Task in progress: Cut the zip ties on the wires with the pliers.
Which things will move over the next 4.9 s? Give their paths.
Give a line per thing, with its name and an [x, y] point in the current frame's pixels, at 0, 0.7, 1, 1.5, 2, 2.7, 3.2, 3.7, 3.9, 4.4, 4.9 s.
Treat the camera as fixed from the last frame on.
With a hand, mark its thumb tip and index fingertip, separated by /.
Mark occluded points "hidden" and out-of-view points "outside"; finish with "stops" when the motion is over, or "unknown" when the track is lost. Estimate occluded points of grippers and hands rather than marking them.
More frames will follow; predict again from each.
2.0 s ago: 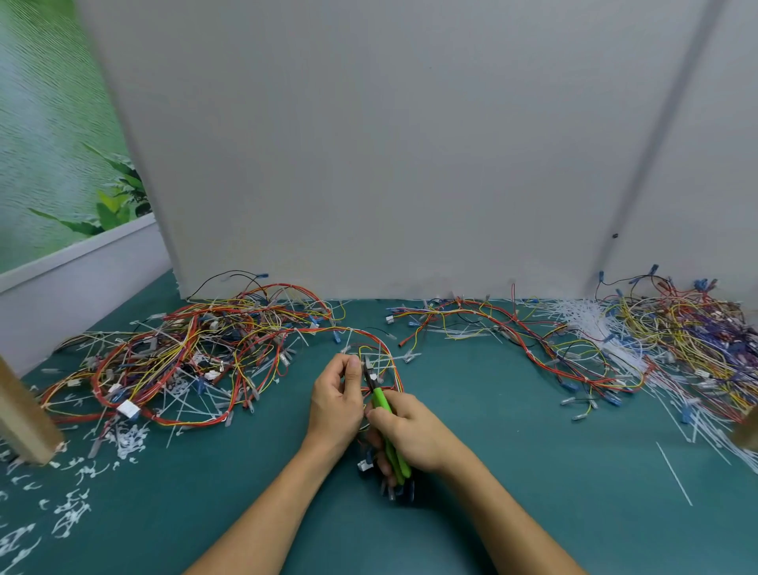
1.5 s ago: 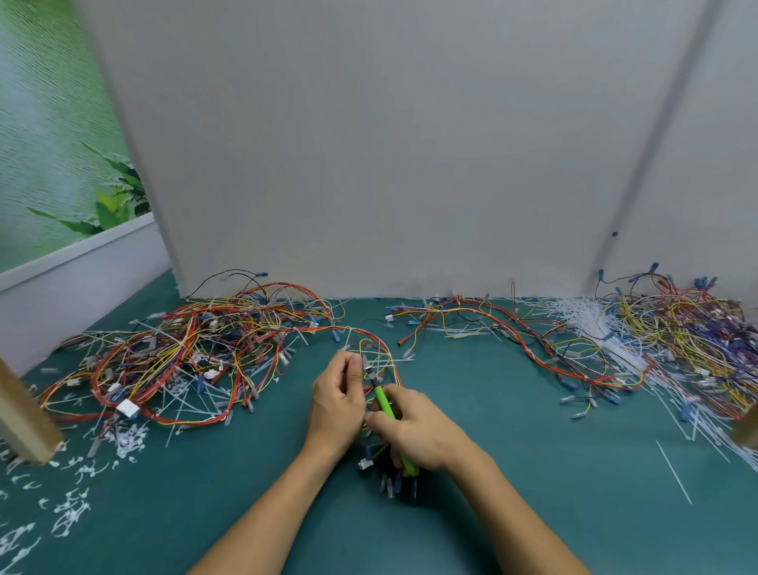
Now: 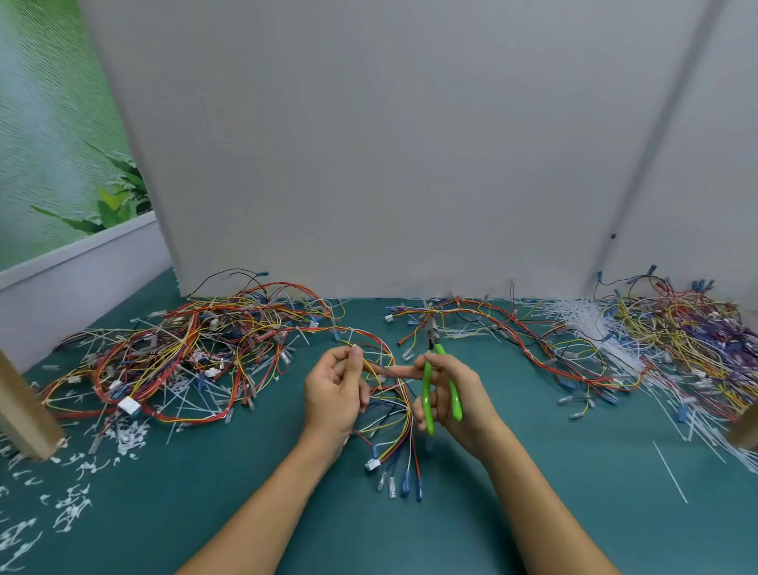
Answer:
green-handled cutting pliers: [437, 373] [487, 358] [490, 361] [478, 361] [435, 363] [429, 370] [409, 373] [407, 372] [412, 372] [421, 370] [461, 367]
multicolored wire harness with connectors: [388, 379] [403, 378] [404, 377] [379, 351] [385, 369] [386, 376] [387, 370] [385, 365] [383, 366] [395, 364] [417, 367]
left hand: [358, 350]/[362, 359] [394, 385]/[391, 377] [402, 396]/[403, 400] [346, 355]/[353, 366] [364, 357]/[369, 366] [394, 372]/[392, 396] [393, 382]/[394, 389] [386, 376]/[379, 383] [379, 374]/[375, 385] [397, 383]/[391, 389] [346, 358]/[361, 370]
right hand: [421, 358]/[416, 369] [485, 342]/[469, 345] [489, 343]/[473, 344] [464, 345]/[460, 346] [419, 361]/[414, 359] [412, 367]/[406, 367] [395, 389]/[382, 367] [386, 379]/[388, 364] [398, 376]/[392, 367] [396, 364]/[404, 363] [433, 362]/[447, 360]

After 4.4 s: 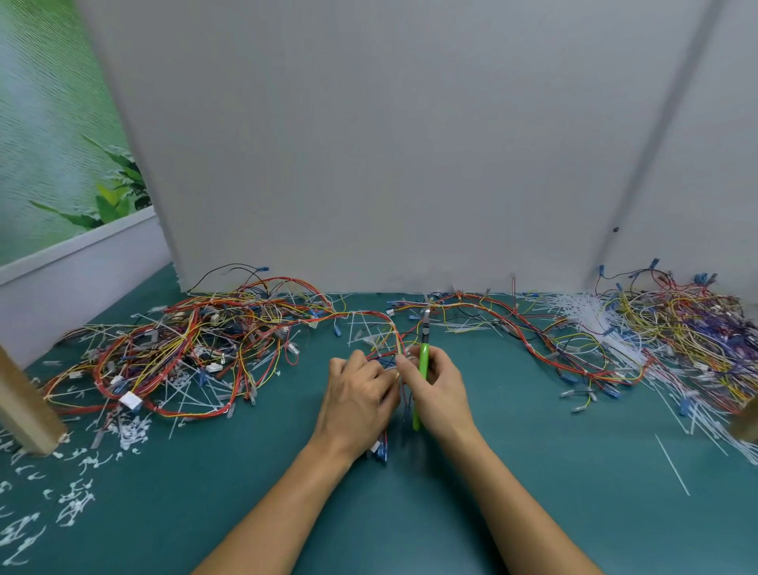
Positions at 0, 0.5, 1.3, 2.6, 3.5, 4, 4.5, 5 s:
green-handled cutting pliers: [423, 364] [463, 362] [479, 377] [473, 369] [444, 375] [447, 375] [435, 368] [424, 371]
multicolored wire harness with connectors: [397, 358] [419, 362] [439, 349] [421, 353] [407, 366] [406, 369] [393, 371] [382, 369]
left hand: [399, 378]/[393, 384] [348, 352]/[363, 365] [377, 369]/[400, 368] [388, 382]/[408, 366] [403, 371]/[414, 383] [405, 382]/[410, 389] [401, 380]/[390, 394] [388, 367]/[388, 381]
right hand: [398, 358]/[406, 358] [435, 356]/[449, 354] [459, 345]/[465, 354] [456, 341]/[461, 351] [417, 363]/[424, 370] [422, 362]/[428, 367] [408, 366]/[415, 363] [400, 371]/[406, 372]

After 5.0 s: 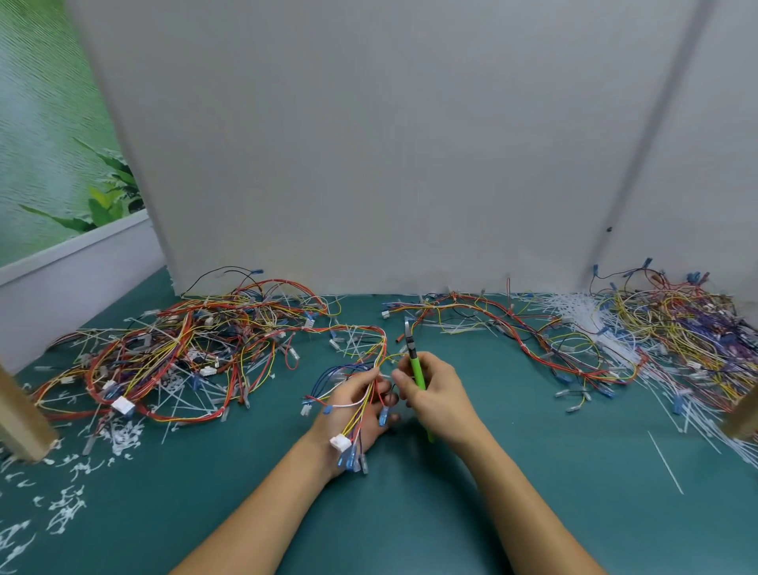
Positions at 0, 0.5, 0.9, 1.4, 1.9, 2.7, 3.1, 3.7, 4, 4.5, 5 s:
green-handled cutting pliers: [418, 372] [416, 376] [419, 374] [428, 371] [431, 369] [448, 362] [435, 365] [412, 389] stops
multicolored wire harness with connectors: [377, 371] [373, 373] [368, 375] [371, 374] [370, 372] [385, 371] [367, 359] [359, 357] [363, 358] [366, 359] [371, 359]
left hand: [382, 369]/[382, 383] [390, 375]/[411, 369] [392, 375]/[379, 386] [389, 380]/[386, 374] [376, 371]/[378, 383] [393, 379]/[400, 374] [372, 363]/[377, 357] [361, 361]/[364, 355] [368, 361]/[374, 361] [368, 361]/[376, 365] [371, 365]/[379, 366]
right hand: [394, 373]/[400, 374] [391, 377]/[396, 376] [390, 375]/[401, 375] [395, 371]/[407, 371] [399, 368]/[410, 369] [423, 353]/[433, 361] [420, 360]/[427, 362] [416, 400]/[410, 396] [417, 399]/[410, 398] [413, 404]/[421, 406] [408, 402]/[407, 407]

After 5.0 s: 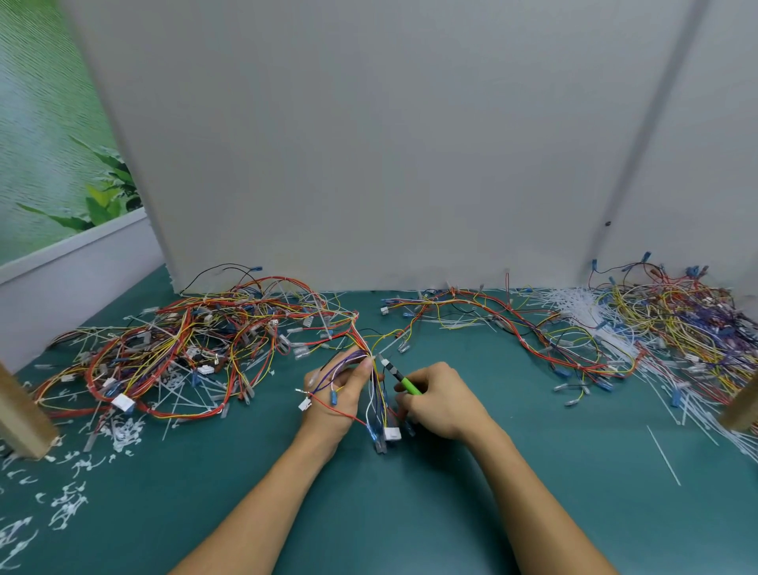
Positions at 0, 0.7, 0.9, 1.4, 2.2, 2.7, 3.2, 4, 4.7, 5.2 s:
green-handled cutting pliers: [411, 388] [414, 403] [414, 403] [412, 404] [410, 404] stops
left hand: [370, 360]/[378, 361] [376, 364]/[376, 378] [376, 366]/[378, 383] [380, 366]/[377, 374] [376, 365]/[378, 366] stops
right hand: [407, 397]/[406, 402] [390, 398]/[393, 412] [388, 397]/[393, 411] [386, 396]/[389, 410] [387, 390]/[392, 412] [381, 395]/[383, 409] [384, 393]/[384, 412] [382, 393]/[382, 410] [381, 389]/[383, 406] [376, 386]/[380, 406]

